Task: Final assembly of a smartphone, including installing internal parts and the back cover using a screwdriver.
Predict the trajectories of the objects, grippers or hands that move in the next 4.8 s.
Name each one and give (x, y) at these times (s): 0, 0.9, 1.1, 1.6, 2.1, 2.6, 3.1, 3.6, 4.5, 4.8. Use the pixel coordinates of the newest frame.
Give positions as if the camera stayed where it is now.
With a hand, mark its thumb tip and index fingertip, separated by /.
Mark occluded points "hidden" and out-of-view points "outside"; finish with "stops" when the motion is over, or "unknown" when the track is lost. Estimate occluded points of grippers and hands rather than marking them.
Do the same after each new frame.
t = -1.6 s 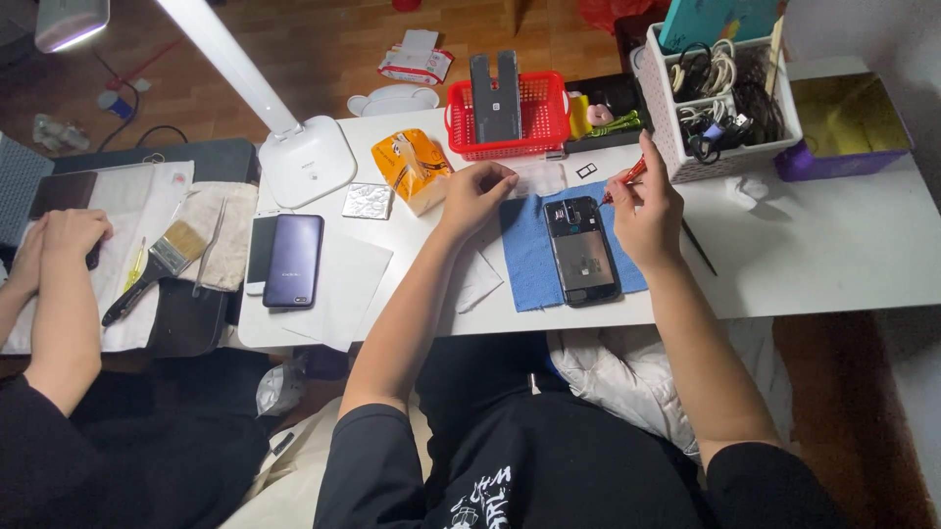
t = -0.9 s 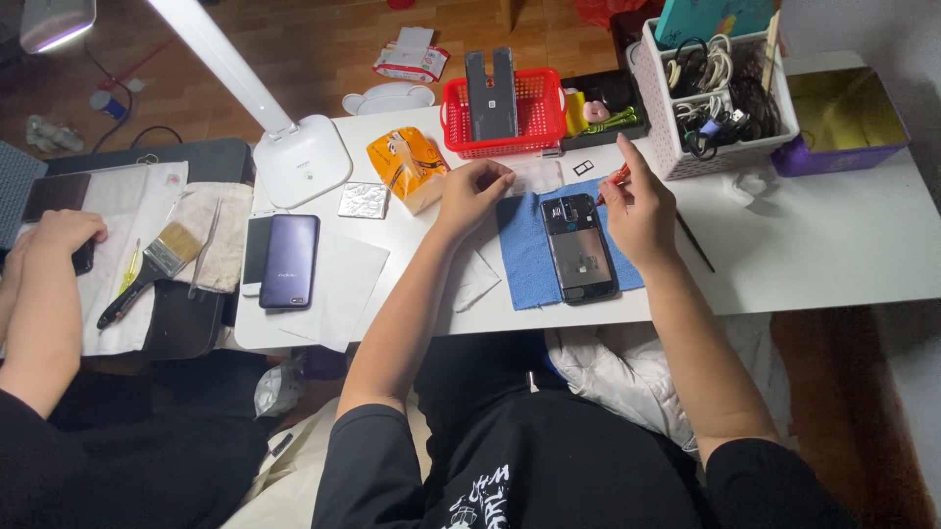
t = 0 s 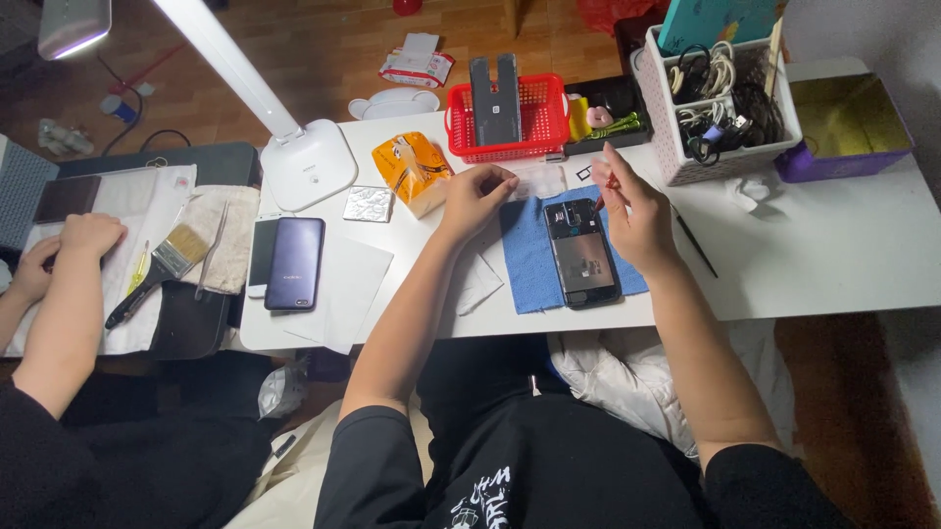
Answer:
red precision screwdriver: (609, 187) (603, 194) (602, 193) (607, 187) (609, 201) (604, 181) (543, 189) (538, 188) (540, 183) (545, 177)
left hand: (517, 179)/(513, 176) (514, 180)/(511, 177) (515, 181)/(511, 177) (516, 182)/(511, 178) (516, 180)/(512, 177) (517, 180)/(512, 177) (523, 198)/(518, 185) (519, 200)/(520, 190) stops
right hand: (605, 187)/(609, 152) (586, 190)/(591, 162) (600, 188)/(597, 156) (601, 188)/(609, 150) (594, 189)/(602, 156) (588, 184)/(604, 118) (538, 153)/(536, 130) (530, 165)/(524, 143) (522, 165)/(511, 146) (536, 158)/(525, 141)

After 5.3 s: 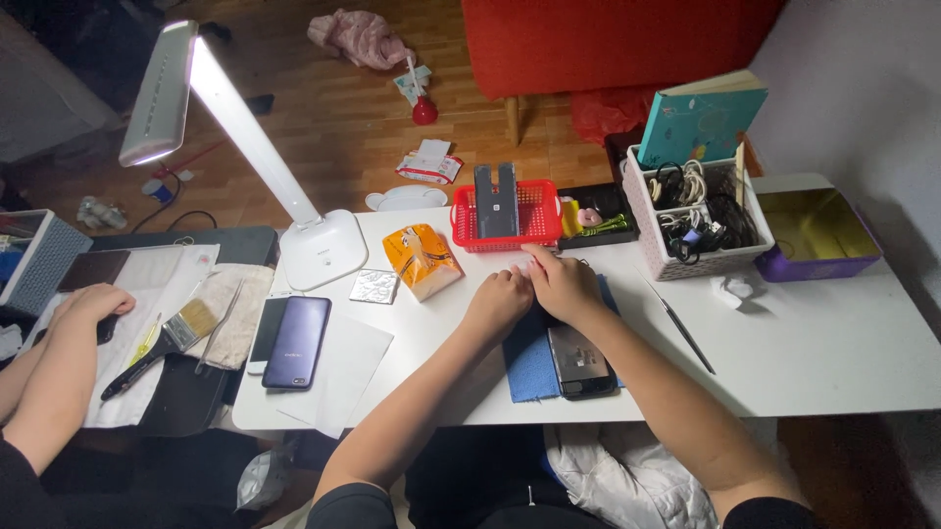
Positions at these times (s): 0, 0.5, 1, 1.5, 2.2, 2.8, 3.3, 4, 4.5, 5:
red precision screwdriver: (535, 270) (540, 267) (540, 259) (546, 256) (538, 263) (528, 263) (530, 261) (559, 255) (568, 260) (594, 267)
left hand: (513, 301)/(521, 291) (507, 299)/(521, 282) (508, 283)/(513, 274) (508, 275)/(515, 265) (508, 278)/(516, 263) (509, 278)/(516, 264) (508, 278)/(517, 263) (519, 294)/(516, 286) stops
right hand: (532, 265)/(523, 250) (535, 266)/(525, 251) (533, 264)/(525, 243) (531, 256)/(531, 244) (536, 245)/(543, 245) (520, 255)/(529, 255) (530, 252)/(537, 250) (572, 239)/(571, 233) (575, 237)/(571, 229) (612, 242)/(608, 229)

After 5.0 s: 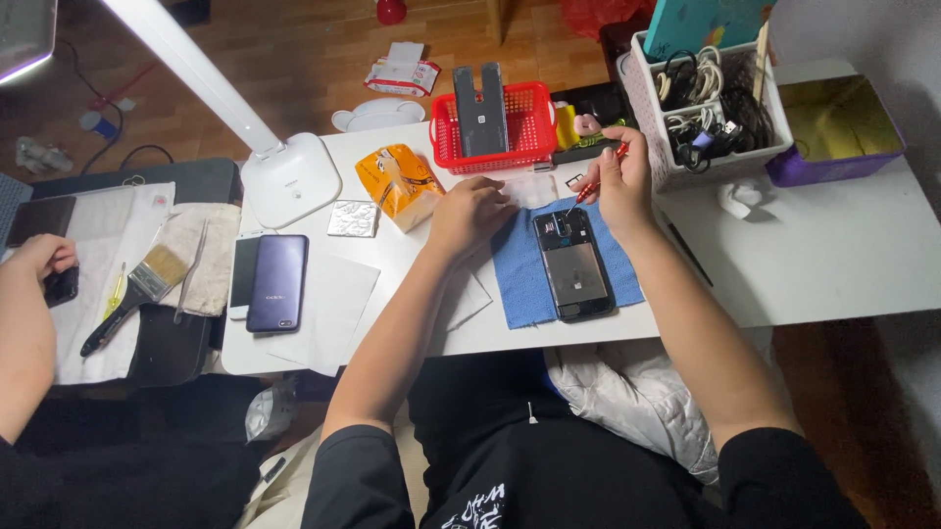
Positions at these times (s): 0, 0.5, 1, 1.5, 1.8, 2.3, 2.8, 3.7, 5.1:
red precision screwdriver: (594, 179) (592, 177) (591, 180) (590, 180) (590, 181) (582, 185) (570, 188) stops
right hand: (614, 149)/(610, 134) (611, 146)/(605, 130) (609, 145)/(603, 132) (609, 145)/(603, 132) (609, 145)/(601, 133) (583, 154)/(579, 143) (555, 189)/(554, 152) stops

